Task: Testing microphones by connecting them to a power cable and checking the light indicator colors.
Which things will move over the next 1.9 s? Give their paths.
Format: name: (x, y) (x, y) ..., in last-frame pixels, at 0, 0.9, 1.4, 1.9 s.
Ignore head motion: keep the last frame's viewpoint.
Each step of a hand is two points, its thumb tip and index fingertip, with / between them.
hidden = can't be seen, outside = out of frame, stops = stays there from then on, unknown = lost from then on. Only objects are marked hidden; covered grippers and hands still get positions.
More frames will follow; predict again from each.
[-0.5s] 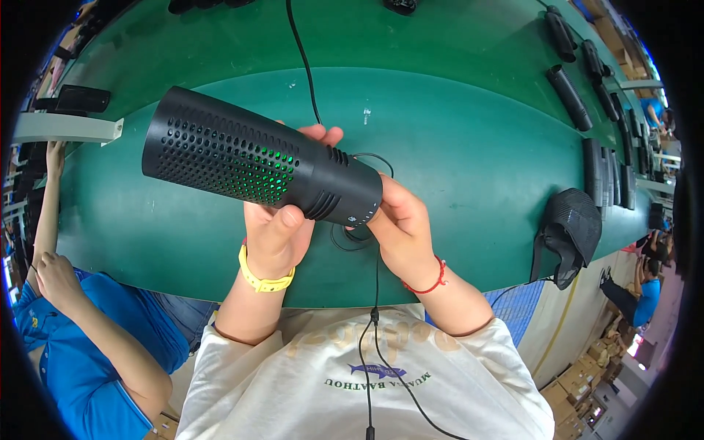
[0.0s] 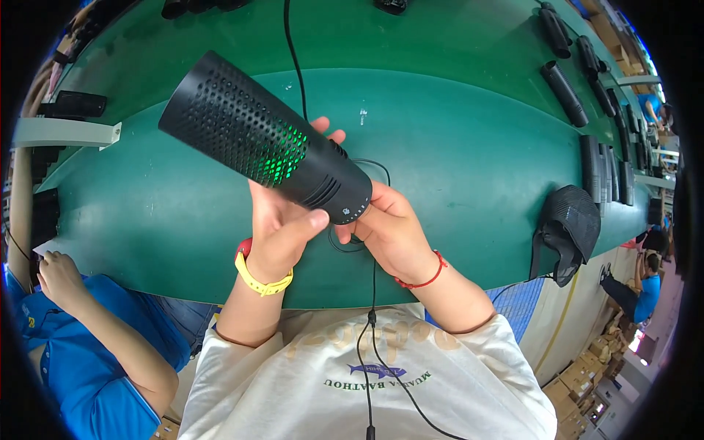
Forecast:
left hand: (323, 211)/(286, 117) (343, 220)/(296, 122) unknown

